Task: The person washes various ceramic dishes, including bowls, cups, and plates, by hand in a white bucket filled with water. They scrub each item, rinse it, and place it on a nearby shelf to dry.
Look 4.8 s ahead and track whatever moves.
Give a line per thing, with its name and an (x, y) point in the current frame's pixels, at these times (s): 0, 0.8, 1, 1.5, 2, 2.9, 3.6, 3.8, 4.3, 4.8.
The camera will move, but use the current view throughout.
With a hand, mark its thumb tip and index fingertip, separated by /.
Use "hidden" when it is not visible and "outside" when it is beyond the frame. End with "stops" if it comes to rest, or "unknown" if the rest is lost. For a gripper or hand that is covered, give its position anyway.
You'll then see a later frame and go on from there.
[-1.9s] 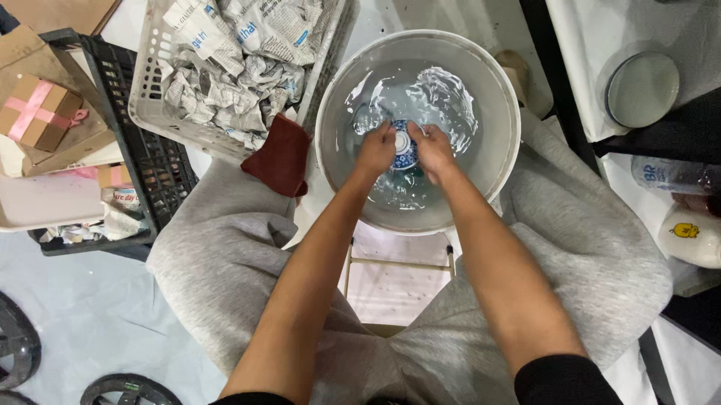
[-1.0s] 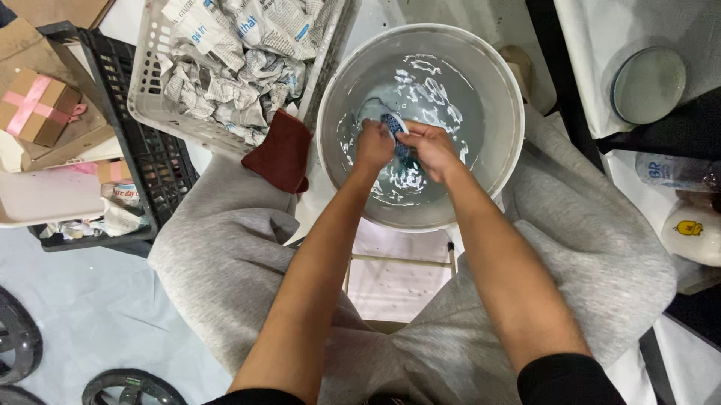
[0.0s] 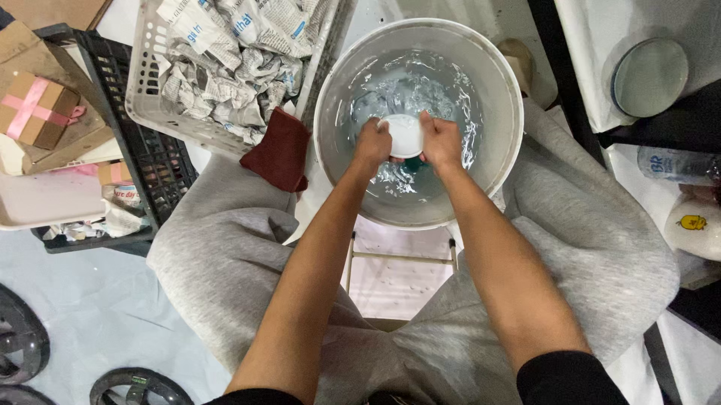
blue-and-white ceramic lid: (402, 136) (386, 123) (392, 117) (400, 126) (406, 135) (391, 121) (394, 124) (391, 122) (406, 116) (441, 109)
left hand: (386, 124)/(390, 120) (373, 116)/(361, 110) (389, 134)/(373, 107) (388, 118)/(387, 111) (403, 135)/(386, 144) (377, 105)/(388, 118) (375, 107)/(378, 112) (372, 105)/(383, 117) (395, 113)/(395, 98) (405, 116)/(441, 94)
right hand: (421, 115)/(417, 138) (401, 122)/(400, 118) (403, 130)/(406, 109) (415, 113)/(419, 122) (403, 117)/(416, 113) (399, 135)/(394, 116) (402, 120)/(400, 114) (394, 131)/(392, 121) (418, 111)/(427, 88) (456, 110)/(460, 98)

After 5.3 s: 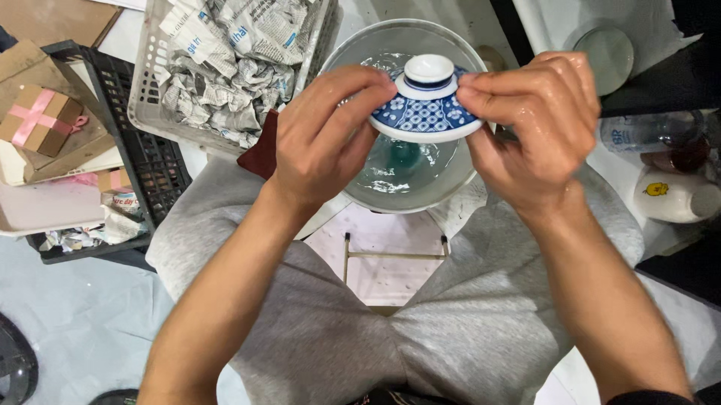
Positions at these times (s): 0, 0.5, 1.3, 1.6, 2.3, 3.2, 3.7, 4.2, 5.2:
blue-and-white ceramic lid: (428, 107) (404, 88) (393, 98) (397, 106) (415, 134) (397, 124) (383, 99) (587, 42) (636, 41)
left hand: (376, 109)/(388, 85) (365, 97)/(374, 72) (359, 106)/(362, 92) (372, 102)/(371, 73) (369, 145)/(372, 113) (376, 115)/(373, 115) (361, 88)/(358, 92) (566, 34)/(562, 36) (623, 35)/(607, 35)
right hand: (459, 94)/(469, 99) (432, 84)/(436, 82) (418, 103)/(419, 87) (411, 106)/(420, 102) (425, 126)/(442, 128) (420, 113)/(432, 121) (418, 171)/(394, 146) (375, 175)/(366, 157) (378, 184)/(371, 168)

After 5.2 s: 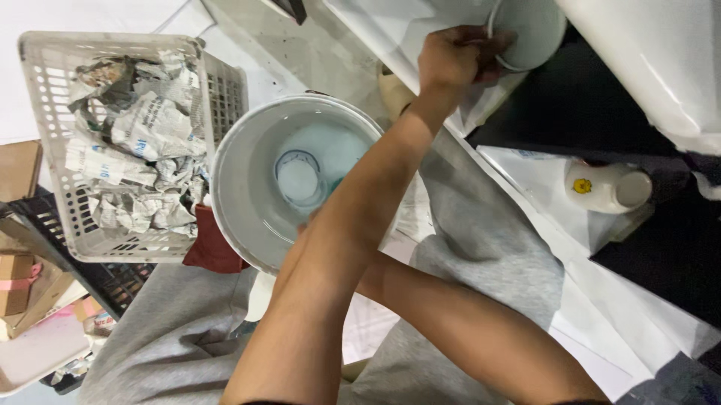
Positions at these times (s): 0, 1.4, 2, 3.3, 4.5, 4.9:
blue-and-white ceramic lid: (299, 177) (299, 177) (290, 164) (296, 180) (300, 175) (299, 171)
left hand: (502, 39)/(491, 38) (305, 168)/(291, 155) (307, 168)/(297, 164) (301, 158)/(313, 159) (303, 167)/(301, 171) (316, 162)/(307, 154)
right hand: (317, 248)/(308, 231) (344, 226)/(328, 200) (338, 205)/(338, 191) (308, 190)/(314, 178) (315, 170)/(317, 153) (316, 148)/(332, 154)

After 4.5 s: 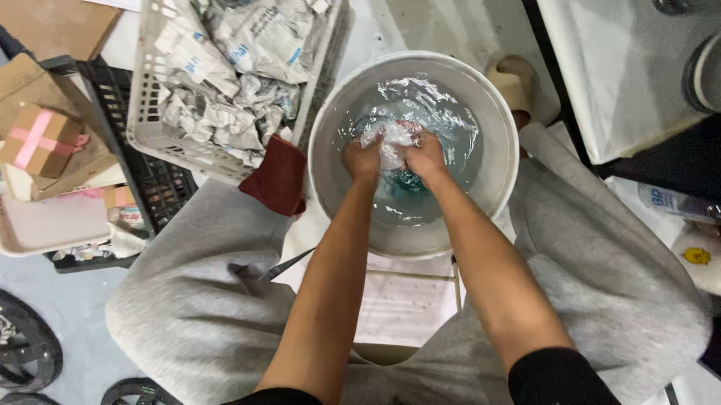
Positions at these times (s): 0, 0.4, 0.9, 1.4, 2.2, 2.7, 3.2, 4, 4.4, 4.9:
blue-and-white ceramic lid: (392, 145) (393, 140) (399, 149) (386, 146) (384, 149) (396, 141) (397, 147) (391, 134) (412, 107) (407, 132)
left hand: (378, 138)/(373, 142) (397, 138)/(388, 127) (386, 129)/(388, 136) (372, 121)/(377, 126) (378, 148)/(377, 147) (391, 141)/(385, 134) (375, 127)/(379, 137) (383, 117)/(377, 127) (396, 106)/(390, 81) (396, 131)/(396, 125)
right hand: (395, 145)/(402, 129) (406, 123)/(412, 135) (402, 126)/(400, 130) (389, 162)/(383, 152) (392, 146)/(392, 131) (414, 136)/(411, 143) (395, 136)/(397, 133) (392, 138)/(404, 130) (428, 109)/(432, 100) (419, 135)/(430, 126)

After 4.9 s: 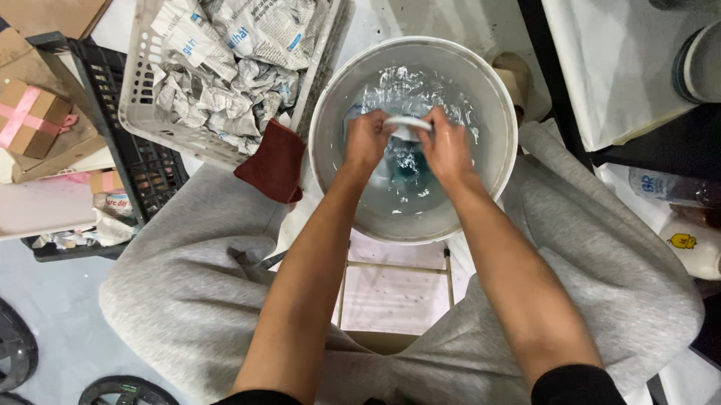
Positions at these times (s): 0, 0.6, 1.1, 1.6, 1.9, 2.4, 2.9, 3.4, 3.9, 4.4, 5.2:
blue-and-white ceramic lid: (406, 126) (394, 128) (397, 129) (396, 135) (391, 146) (394, 134) (402, 119) (397, 127) (411, 132) (435, 111) (429, 168)
left hand: (394, 125)/(394, 119) (380, 115)/(384, 115) (382, 118)/(381, 117) (387, 107)/(383, 125) (387, 121)/(395, 127) (394, 113)/(381, 125) (395, 135)/(403, 128) (381, 124)/(381, 132) (388, 119)/(390, 149) (399, 137)/(398, 133) (385, 136)/(390, 104)
right hand: (418, 129)/(429, 120) (392, 147)/(406, 119) (400, 134)/(401, 124) (394, 128)/(393, 128) (387, 159)/(379, 142) (402, 126)/(408, 137) (408, 133)/(406, 134) (400, 132)/(400, 136) (414, 123)/(412, 123) (448, 125)/(433, 96) (451, 171)/(424, 156)

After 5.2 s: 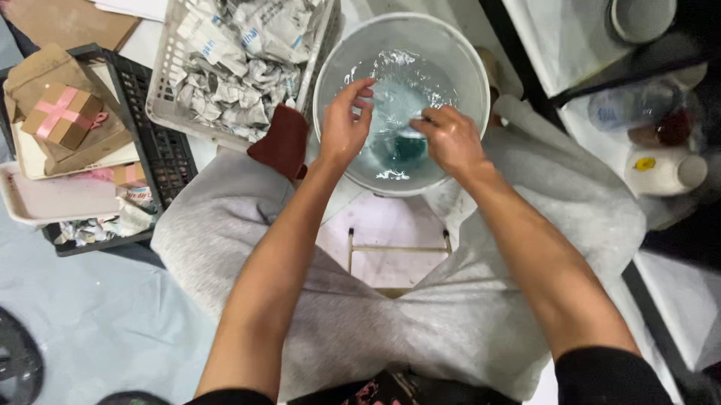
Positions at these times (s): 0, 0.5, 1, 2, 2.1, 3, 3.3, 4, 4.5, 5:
blue-and-white ceramic lid: (412, 128) (410, 118) (420, 119) (395, 92) (420, 65) (640, 16) (658, 8) (648, 13) hidden hidden
left hand: (373, 106)/(374, 78) (386, 138)/(388, 88) (399, 143)/(388, 91) (380, 91)/(374, 80) (402, 70)/(397, 59) (611, 14)/outside outside (399, 103)/(396, 100) (363, 131)/(345, 126) (367, 143)/(356, 143)
right hand: (431, 129)/(406, 117) (430, 121)/(419, 107) (424, 122)/(430, 108) (406, 169)/(410, 155) (409, 164)/(405, 147) (361, 194)/(355, 175) (372, 180)/(367, 162) (406, 165)/(397, 134) (389, 141)/(390, 131) (372, 151)/(381, 142)

